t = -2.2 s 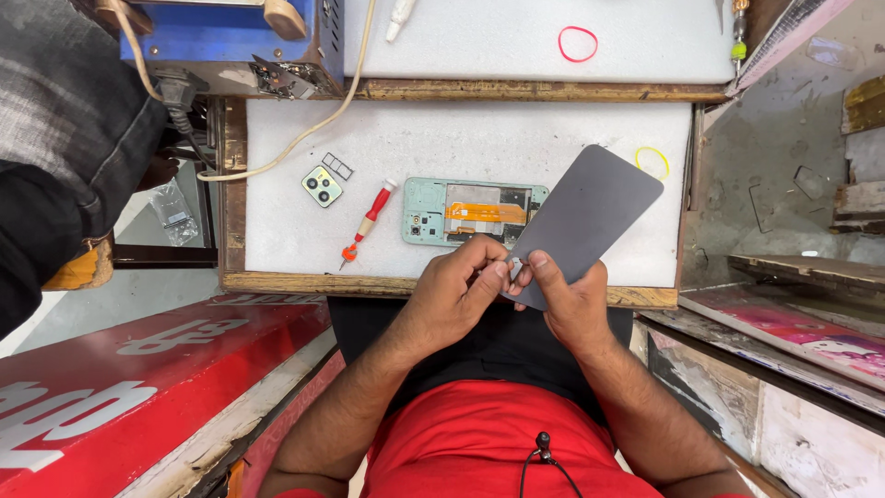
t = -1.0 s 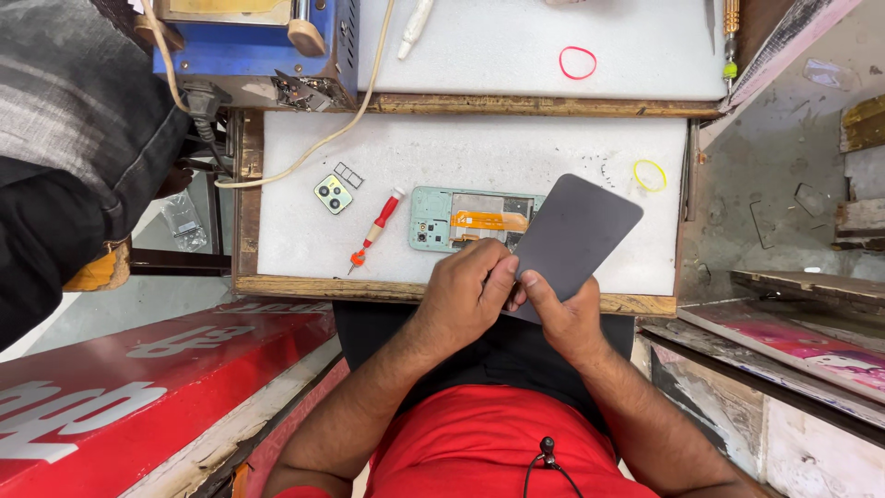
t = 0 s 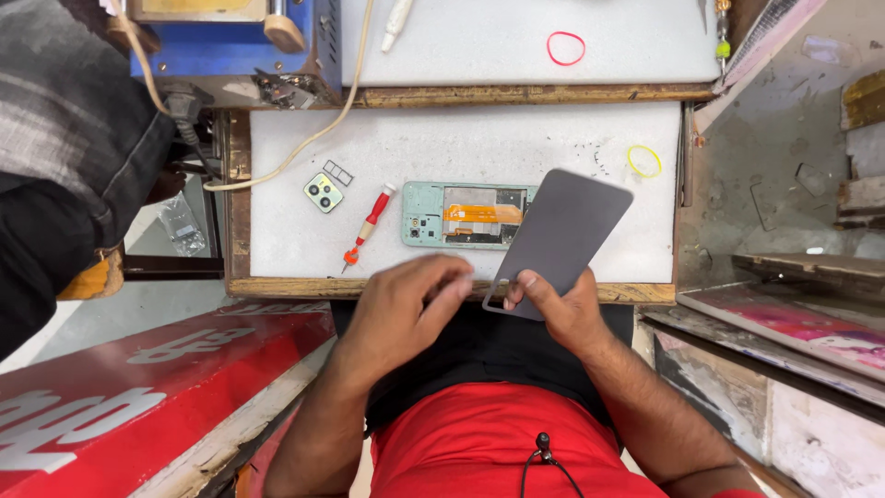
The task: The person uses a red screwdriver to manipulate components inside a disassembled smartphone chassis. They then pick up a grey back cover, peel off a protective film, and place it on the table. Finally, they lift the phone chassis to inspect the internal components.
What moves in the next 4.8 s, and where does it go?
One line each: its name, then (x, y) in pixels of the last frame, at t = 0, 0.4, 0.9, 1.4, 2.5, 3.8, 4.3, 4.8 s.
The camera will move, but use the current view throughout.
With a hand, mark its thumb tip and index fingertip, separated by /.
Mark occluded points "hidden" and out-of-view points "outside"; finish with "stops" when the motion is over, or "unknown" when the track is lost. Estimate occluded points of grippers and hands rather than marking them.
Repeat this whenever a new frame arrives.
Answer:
grey phone back cover: (559, 245) (535, 267) (532, 272) (579, 257) (457, 341) (318, 176) stops
left hand: (462, 288)/(462, 273) (494, 269)/(500, 257) (495, 260)/(490, 263) (498, 327)/(496, 324) (385, 341)/(378, 305) (419, 262)/(413, 197) (456, 261)/(459, 203) (459, 273)/(453, 223)
right hand: (528, 275)/(519, 282) (537, 263)/(521, 263) (528, 268)/(520, 265) (583, 252)/(563, 247) (453, 348)/(440, 332) (525, 347)/(505, 340) (550, 226)/(541, 180) (562, 226)/(545, 201)

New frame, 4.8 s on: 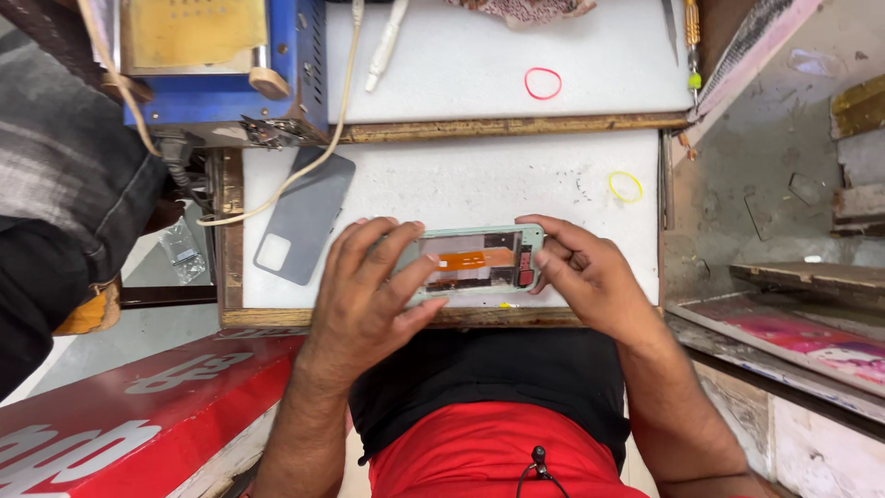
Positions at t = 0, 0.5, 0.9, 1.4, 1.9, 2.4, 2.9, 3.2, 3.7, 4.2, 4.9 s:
mint green phone chassis: (465, 261) (477, 278) (479, 283) (467, 235) (466, 172) (472, 177) (471, 179) (476, 180) stops
left hand: (443, 304)/(431, 258) (458, 326)/(443, 274) (460, 329)/(453, 286) (445, 286)/(384, 221) (471, 257)/(455, 221) (474, 259)/(462, 234) stops
right hand: (543, 252)/(526, 228) (568, 248)/(534, 234) (545, 238)/(530, 236) (561, 227)/(532, 224) (506, 246)/(488, 225) (509, 250)/(488, 228) stops

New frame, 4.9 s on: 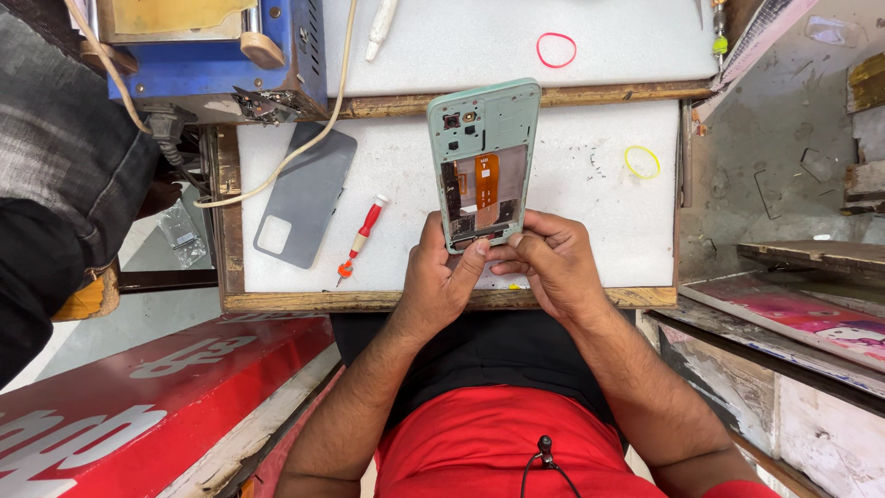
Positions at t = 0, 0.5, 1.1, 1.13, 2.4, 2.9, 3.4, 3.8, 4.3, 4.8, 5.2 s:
mint green phone chassis: (483, 165) (487, 163) (512, 176) (515, 178) (541, 184) (527, 172) (529, 173) (529, 172) (530, 171) stops
right hand: (514, 237)/(497, 215) (519, 235)/(500, 212) (531, 231)/(515, 222) (530, 232)/(516, 222) (543, 218)/(533, 195) (542, 207)/(531, 193) (541, 202)/(531, 194) (537, 213)/(534, 198) (543, 202)/(532, 196) stops

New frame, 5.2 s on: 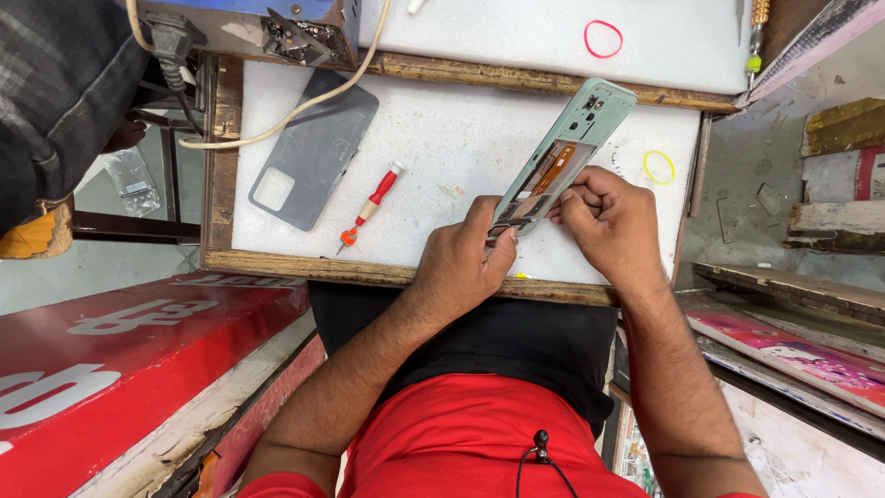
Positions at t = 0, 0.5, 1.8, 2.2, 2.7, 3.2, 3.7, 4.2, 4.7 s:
grey phone back cover: (314, 149) (314, 149) (314, 149) (314, 149) (314, 149) (314, 149) (287, 139) (285, 129) (285, 129)
mint green phone chassis: (561, 160) (544, 154) (542, 161) (493, 206) stops
red screwdriver: (371, 206) (371, 206) (371, 206) (371, 206) (371, 206) (343, 189) (266, 187) (394, 231) (404, 193)
left hand: (510, 236)/(502, 210) (509, 234)/(509, 208) (507, 233)/(504, 197) (439, 212)/(444, 182) (352, 191)/(331, 184) (344, 207)/(328, 178) (300, 190)/(256, 152) (411, 231)/(391, 192) (436, 203)/(407, 162)
right hand: (566, 195)/(557, 188) (564, 196)/(554, 183) (541, 261)/(557, 193) (645, 201)/(627, 216) (594, 213)/(576, 227) (583, 217)/(579, 213) (641, 214)/(636, 211) (603, 213)/(603, 189) (622, 224)/(614, 205)

